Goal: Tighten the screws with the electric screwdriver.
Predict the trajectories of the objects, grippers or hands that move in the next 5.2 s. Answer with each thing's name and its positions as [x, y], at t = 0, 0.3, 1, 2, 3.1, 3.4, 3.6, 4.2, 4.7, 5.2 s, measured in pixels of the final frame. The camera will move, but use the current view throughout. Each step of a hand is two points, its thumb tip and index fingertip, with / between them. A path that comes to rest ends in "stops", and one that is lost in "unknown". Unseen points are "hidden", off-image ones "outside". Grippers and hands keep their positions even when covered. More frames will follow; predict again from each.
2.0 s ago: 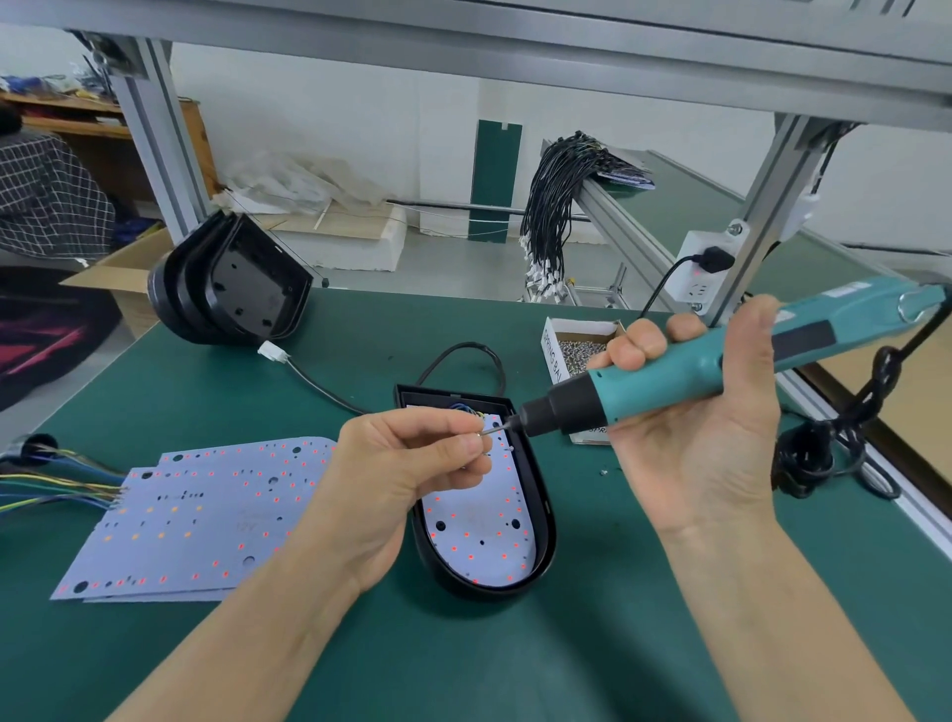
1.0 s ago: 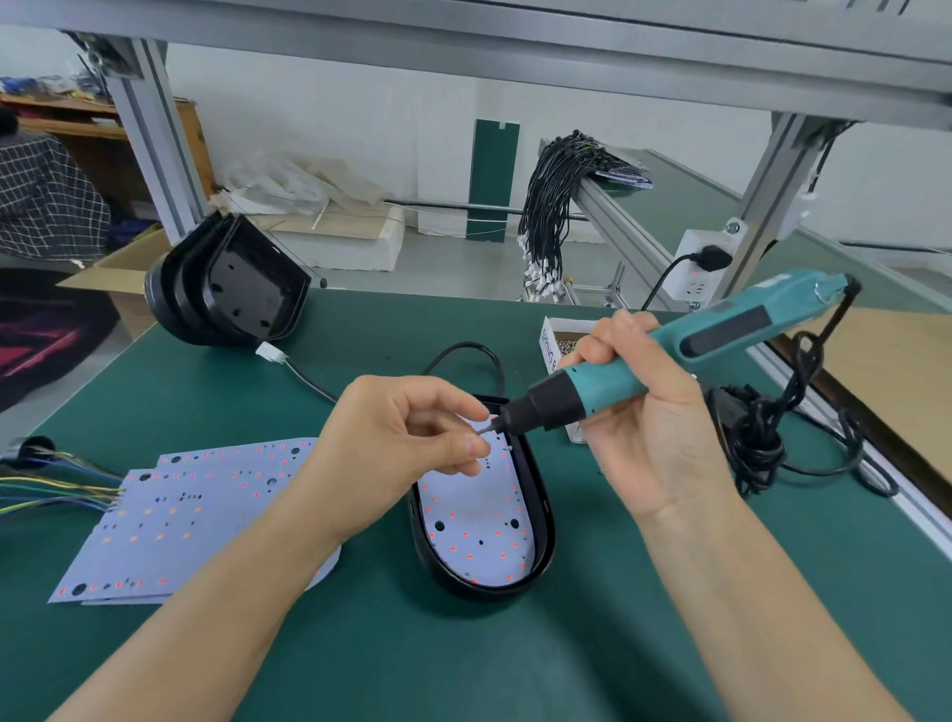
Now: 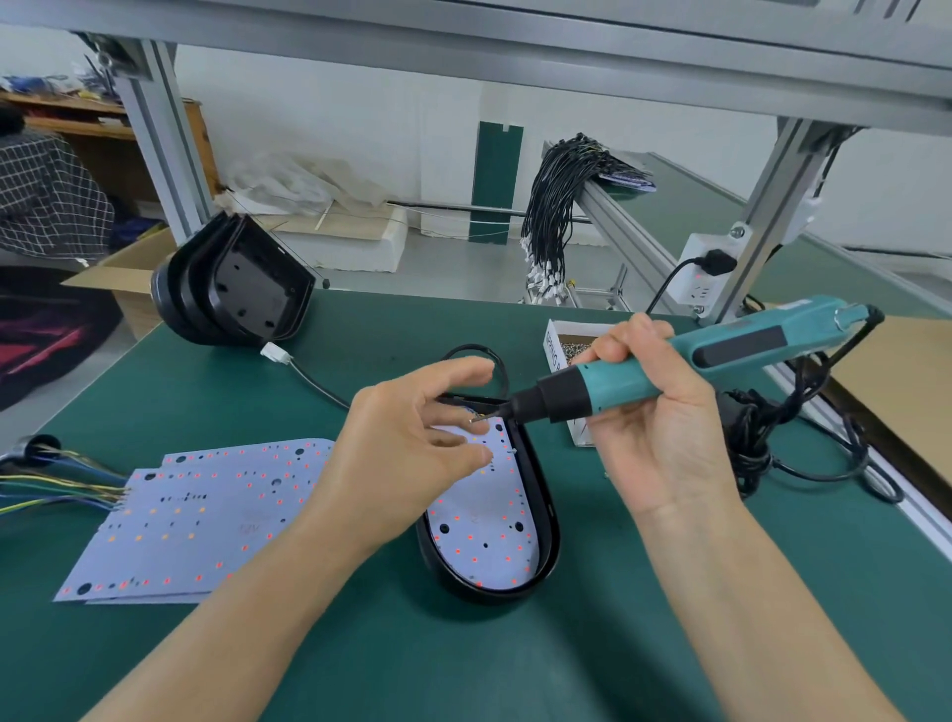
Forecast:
teal electric screwdriver: [684, 362] [652, 350] [582, 349] [543, 298] [833, 386] [917, 404] [937, 404] [915, 396] [777, 362] [743, 355]
small silver screw: [478, 418] [465, 415] [425, 430] [416, 428] hidden hidden hidden hidden hidden hidden
small silver screw: hidden hidden hidden hidden hidden hidden hidden [609, 357] [502, 412] [482, 413]
left hand: [483, 450]/[500, 369] [429, 421]/[379, 393] [443, 473]/[423, 464] [451, 473]/[428, 460] [531, 386]/[547, 375] [596, 382]/[603, 395] [590, 386]/[601, 402] [606, 362]/[610, 349] [482, 420]/[497, 406] [474, 428]/[494, 414]
right hand: [621, 320]/[655, 333] [588, 317]/[625, 327] [516, 328]/[554, 332] [485, 347]/[501, 310] [827, 328]/[793, 365] [878, 343]/[859, 381] [892, 346]/[867, 377] [893, 336]/[864, 367] [803, 291]/[750, 331] [767, 284]/[713, 324]

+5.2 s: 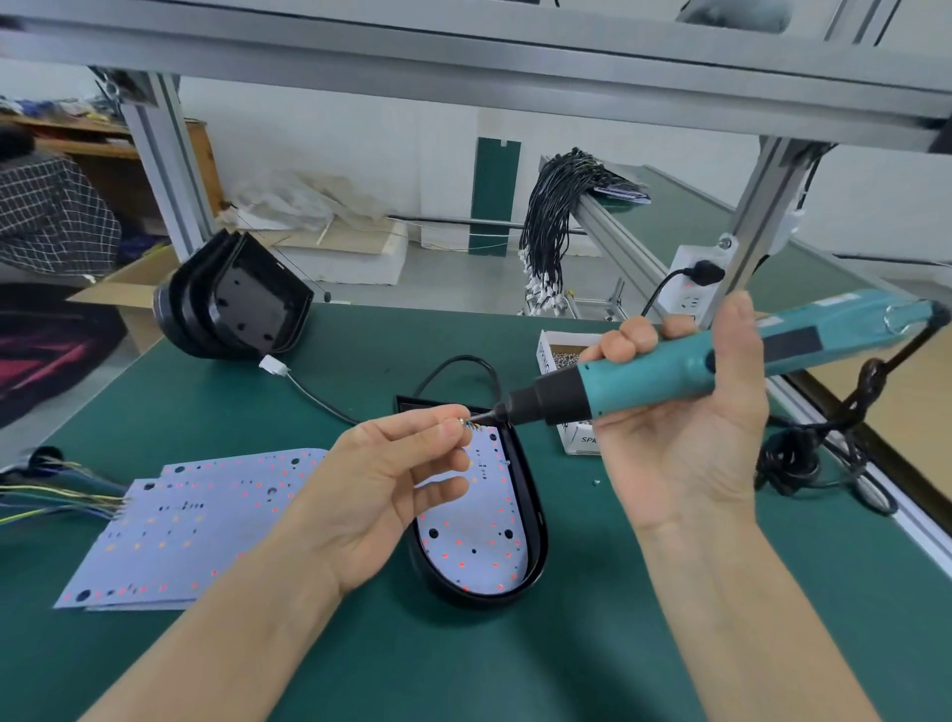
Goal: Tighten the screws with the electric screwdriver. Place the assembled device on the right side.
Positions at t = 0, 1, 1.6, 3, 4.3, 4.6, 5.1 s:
teal electric screwdriver: [711, 363] [682, 393] [695, 411] [624, 403] [564, 472] stops
assembled black casing with LED panel: [473, 503] [473, 503] [473, 503] [469, 496] [494, 293] [445, 223] [433, 267]
small silver screw: [467, 421] [478, 423] [485, 463] [470, 557] hidden hidden hidden
left hand: [459, 436]/[479, 422] [470, 420]/[478, 417] [463, 377]/[465, 408] [459, 526]/[435, 488] [445, 334]/[456, 285] [420, 298]/[433, 249] [426, 316]/[406, 265]
right hand: [729, 296]/[683, 334] [725, 333]/[666, 366] [734, 350]/[682, 388] [570, 440]/[572, 425] [539, 422]/[582, 328] [499, 340]/[584, 284] [563, 268]/[544, 249]

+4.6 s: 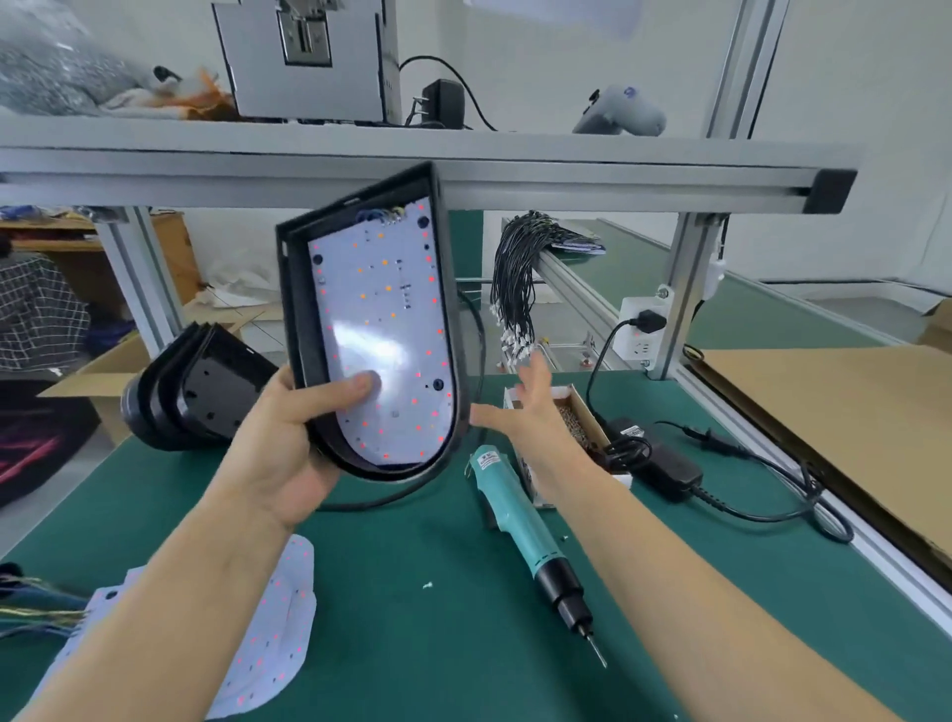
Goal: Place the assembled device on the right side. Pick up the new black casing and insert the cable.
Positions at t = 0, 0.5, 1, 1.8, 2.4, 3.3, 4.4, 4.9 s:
assembled black casing with LED panel: [378, 325] [381, 354] [466, 362] [818, 447] outside outside hidden hidden
left hand: [367, 387]/[375, 341] [382, 395]/[360, 351] [405, 385]/[386, 424] [745, 387]/[754, 427] outside [900, 549]/[881, 533] [190, 432]/[204, 394] [201, 422]/[219, 420]
right hand: [454, 409]/[532, 347] [504, 339]/[485, 325] [518, 359]/[514, 318] [880, 458]/[875, 399] outside outside [444, 598]/[444, 569] [419, 599]/[433, 604]

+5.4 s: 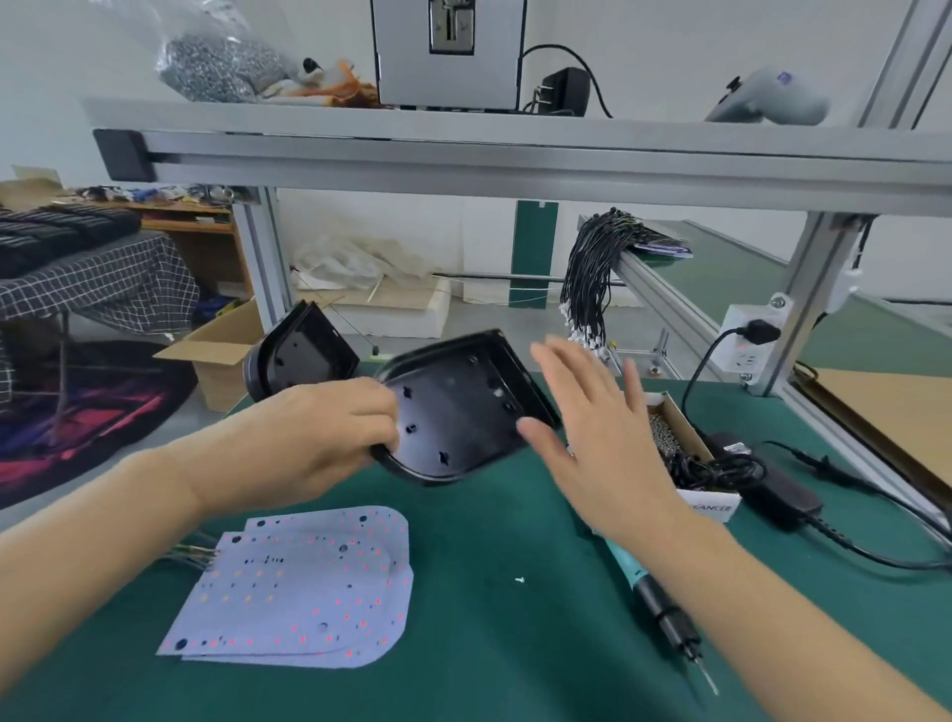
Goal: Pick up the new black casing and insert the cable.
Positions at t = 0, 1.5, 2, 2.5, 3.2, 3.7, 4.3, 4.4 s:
black plastic casing: [461, 406] [505, 578] [505, 578] [481, 540] [443, 485] [465, 498] [471, 500] [444, 470]
white LED panel with cable: [295, 584] [406, 375] [635, 450] [638, 504] [569, 551] stops
left hand: [380, 445]/[381, 455] [210, 480]/[244, 431] [369, 356]/[351, 382] [462, 470]/[438, 464] [462, 448]/[474, 454] [453, 447]/[519, 407] [485, 442]/[518, 358] [447, 399]/[459, 348]
right hand: [521, 412]/[532, 341] [443, 343]/[426, 326] [666, 472]/[655, 434] [664, 546]/[652, 478] [349, 341]/[415, 377] [455, 285]/[443, 292] [677, 196]/[675, 192] [710, 173]/[685, 181]

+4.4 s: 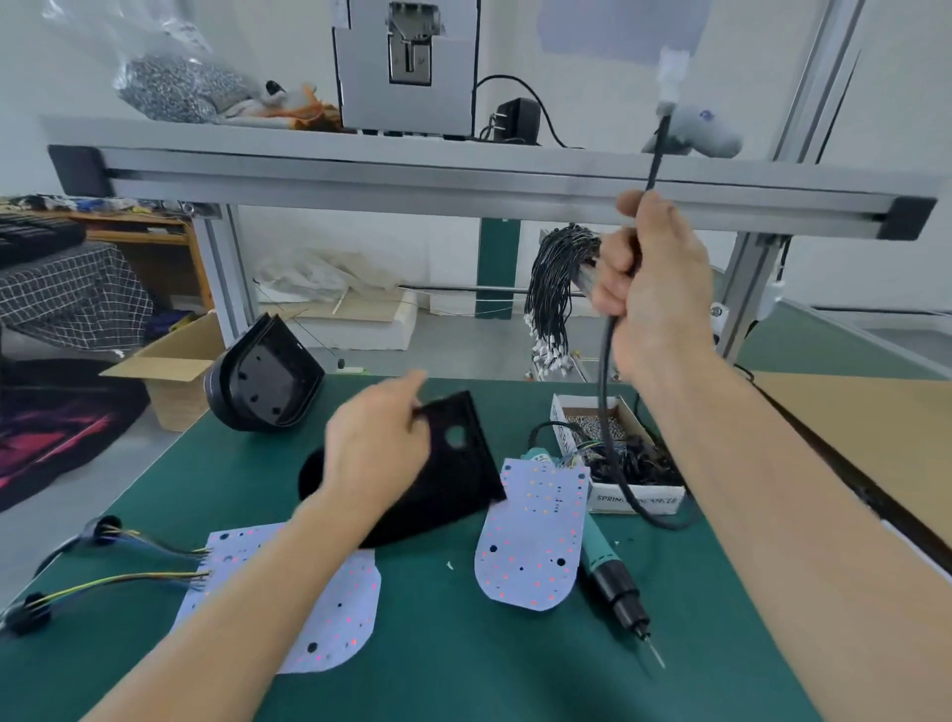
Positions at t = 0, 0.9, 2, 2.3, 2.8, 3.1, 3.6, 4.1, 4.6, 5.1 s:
black plastic casing: [409, 473] [403, 446] [457, 451] [338, 415] [400, 401] [442, 417] [455, 417] [464, 406] [469, 418] [462, 395]
white LED panel with cable: [533, 533] [533, 533] [533, 533] [533, 533] [533, 533] [530, 526] [522, 518] [498, 529] [490, 513] [483, 517]
left hand: [412, 407]/[423, 358] [387, 417]/[375, 384] [438, 408]/[421, 355] [306, 395]/[298, 386] [358, 376]/[355, 367] [423, 391]/[419, 351] [439, 392]/[435, 354] [434, 375]/[439, 352] [445, 408]/[445, 356] [440, 389]/[436, 334]
right hand: [640, 201]/[618, 207] [425, 401]/[466, 432] [434, 383]/[462, 411] [487, 473]/[492, 457] [490, 387]/[504, 358] [457, 365]/[461, 362] [479, 363]/[476, 358] [464, 367]/[469, 333] [449, 367]/[461, 374] [447, 351]/[454, 364]

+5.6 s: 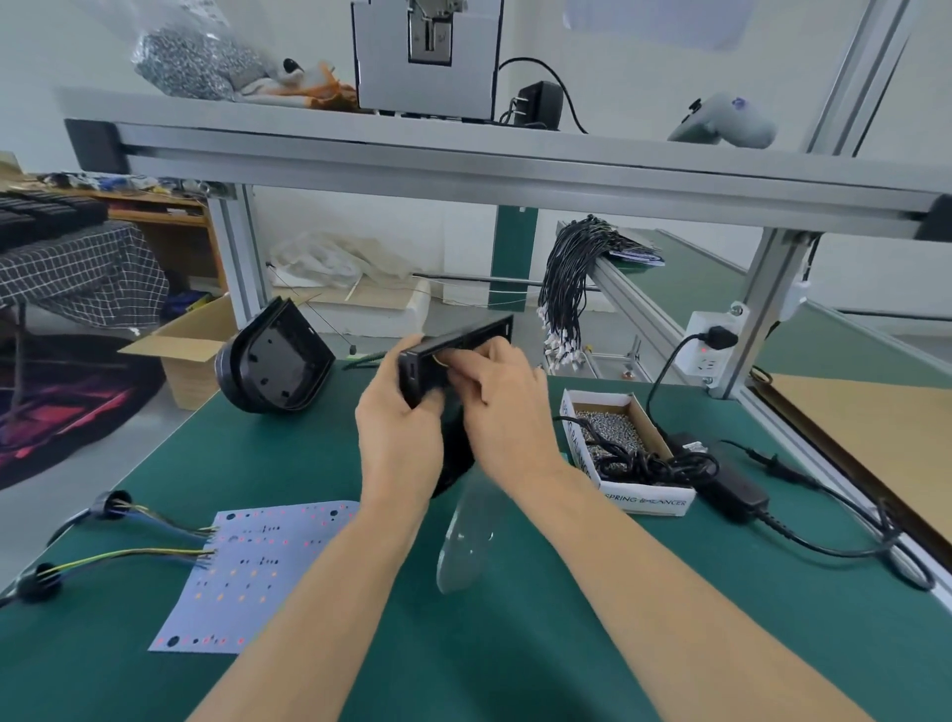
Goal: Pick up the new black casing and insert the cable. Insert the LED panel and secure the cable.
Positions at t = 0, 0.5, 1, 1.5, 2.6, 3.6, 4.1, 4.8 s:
black plastic casing: [451, 402] [459, 396] [480, 410] [500, 396] [418, 445] [470, 430] [467, 416] [473, 443]
white LED panel with cable: [470, 524] [482, 502] [494, 517] [488, 496] [489, 413] [504, 447] [480, 438] [481, 460]
left hand: [435, 397]/[434, 339] [420, 357]/[417, 333] [455, 363]/[472, 339] [471, 373]/[478, 355] [367, 359]/[391, 381] [473, 405]/[458, 384] [443, 411]/[434, 380] [448, 408]/[443, 389]
right hand: [456, 363]/[428, 343] [532, 329]/[510, 306] [465, 325]/[446, 354] [509, 310]/[506, 323] [546, 450]/[526, 443] [557, 459]/[536, 459] [528, 452]/[552, 488] [510, 467]/[535, 438]

